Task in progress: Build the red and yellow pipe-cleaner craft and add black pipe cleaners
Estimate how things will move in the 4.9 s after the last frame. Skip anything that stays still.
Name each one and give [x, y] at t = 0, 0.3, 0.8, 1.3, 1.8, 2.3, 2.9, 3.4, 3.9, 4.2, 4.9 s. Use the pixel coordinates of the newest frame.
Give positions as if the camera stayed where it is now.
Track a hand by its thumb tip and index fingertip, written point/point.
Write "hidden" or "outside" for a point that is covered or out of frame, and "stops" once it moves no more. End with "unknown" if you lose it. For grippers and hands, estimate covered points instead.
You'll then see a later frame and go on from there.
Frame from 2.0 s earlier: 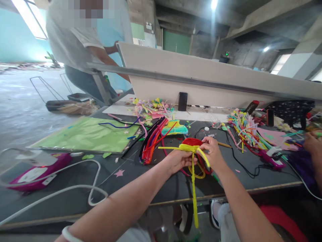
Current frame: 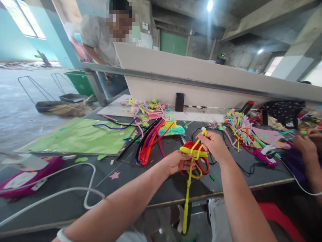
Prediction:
red and yellow pipe-cleaner craft: [194, 152] [195, 153] [194, 150] [194, 150] [193, 152] [195, 153] [193, 151] [189, 146] stops
left hand: [194, 157]/[195, 156] [195, 160]/[196, 157] [193, 158]/[194, 156] [194, 157]/[196, 156] [196, 159]/[196, 157] [197, 160]/[198, 158] [194, 157]/[196, 155] [190, 152]/[192, 150] [190, 151]/[191, 150] [191, 152]/[193, 149] [184, 144]/[183, 147]
right hand: [199, 135]/[197, 139] [203, 134]/[200, 140] [208, 129]/[204, 135] [209, 129]/[205, 135] [202, 131]/[198, 138] [202, 131]/[199, 132] [202, 133]/[197, 129] [196, 148]/[193, 146] [191, 149]/[191, 149] stops

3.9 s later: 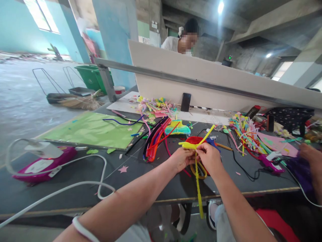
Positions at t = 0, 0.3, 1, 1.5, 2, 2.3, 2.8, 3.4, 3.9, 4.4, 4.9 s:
red and yellow pipe-cleaner craft: [195, 145] [196, 145] [194, 147] [191, 147] [189, 149] [195, 146] [195, 146] [195, 146] [195, 145] [196, 148] [195, 143]
left hand: [196, 152]/[197, 151] [197, 152]/[199, 150] [191, 144]/[190, 147] [185, 138]/[181, 143] [189, 141]/[184, 143] [190, 147]/[184, 146] [193, 153]/[197, 151] [195, 151]/[197, 152] [195, 153]/[196, 154] [197, 157]/[197, 159] [193, 149]/[195, 149]
right hand: [198, 150]/[197, 149] [198, 149]/[197, 148] [196, 150]/[195, 148] [197, 153]/[193, 154] [194, 155]/[191, 155] [200, 152]/[198, 153] [197, 151]/[197, 153] [202, 151]/[195, 147] [196, 148]/[191, 144] [198, 149]/[192, 149] [201, 148]/[201, 149]

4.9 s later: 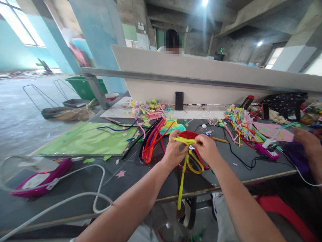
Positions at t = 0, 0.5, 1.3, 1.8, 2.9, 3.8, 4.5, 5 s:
left hand: [187, 146]/[189, 145] [183, 141]/[183, 141] [177, 137]/[175, 136] [174, 134]/[173, 133] [174, 134]/[172, 135] [180, 137]/[183, 138] [187, 142]/[188, 143] [185, 141]/[186, 141]
right hand: [195, 143]/[195, 145] [197, 142]/[196, 144] [194, 143]/[194, 146] [201, 139]/[203, 140] [206, 137]/[209, 138] [207, 136]/[209, 138] [202, 140]/[203, 141] [204, 139]/[206, 139]

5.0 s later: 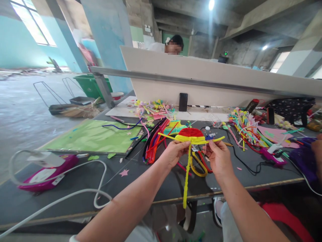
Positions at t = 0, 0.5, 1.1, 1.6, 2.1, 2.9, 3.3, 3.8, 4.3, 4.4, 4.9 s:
right hand: [210, 141]/[211, 141] [208, 141]/[211, 139] [205, 140]/[204, 140] [204, 139]/[201, 141] [204, 138]/[201, 142] [199, 141]/[199, 143] [199, 140]/[199, 143] [201, 139]/[199, 143] [195, 145]/[195, 139] [197, 144]/[196, 140] [199, 141]/[199, 141]

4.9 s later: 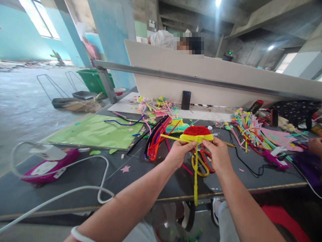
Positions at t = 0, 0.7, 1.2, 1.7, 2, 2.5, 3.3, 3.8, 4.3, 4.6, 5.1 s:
red and yellow pipe-cleaner craft: [197, 136] [195, 136] [196, 136] [198, 135] [212, 127] [213, 131] [202, 135] [212, 132] [210, 134] stops
left hand: [197, 144]/[198, 140] [195, 142]/[195, 139] [195, 142]/[197, 141] [197, 142]/[199, 142] [204, 138]/[207, 139] [202, 143]/[201, 134] [197, 139]/[196, 140] [188, 131]/[188, 133] [186, 134]/[183, 128] [191, 139]/[195, 135] [187, 140]/[194, 137]
right hand: [203, 140]/[203, 140] [199, 143]/[197, 140] [198, 145]/[197, 138] [197, 143]/[197, 136] [210, 134]/[209, 133] [212, 137]/[211, 138] [202, 142]/[201, 143] [212, 138]/[209, 143] [209, 140]/[206, 145] stops

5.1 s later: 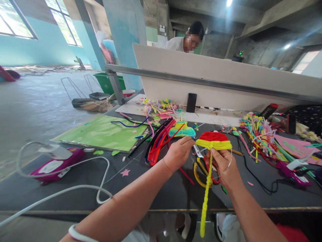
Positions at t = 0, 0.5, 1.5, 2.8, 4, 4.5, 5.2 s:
red and yellow pipe-cleaner craft: [213, 143] [213, 142] [210, 144] [209, 144] [206, 146] [216, 145] [217, 144]
left hand: [190, 147]/[197, 143] [193, 145]/[196, 145] [196, 145]/[191, 143] [199, 152]/[200, 152] [199, 155]/[204, 155] [200, 153]/[204, 147] [198, 147]/[199, 145]
right hand: [212, 150]/[208, 154] [211, 149]/[207, 153] [208, 149]/[204, 152] [207, 151]/[203, 145] [203, 153]/[203, 151] [215, 151]/[212, 150] [216, 152]/[213, 150]

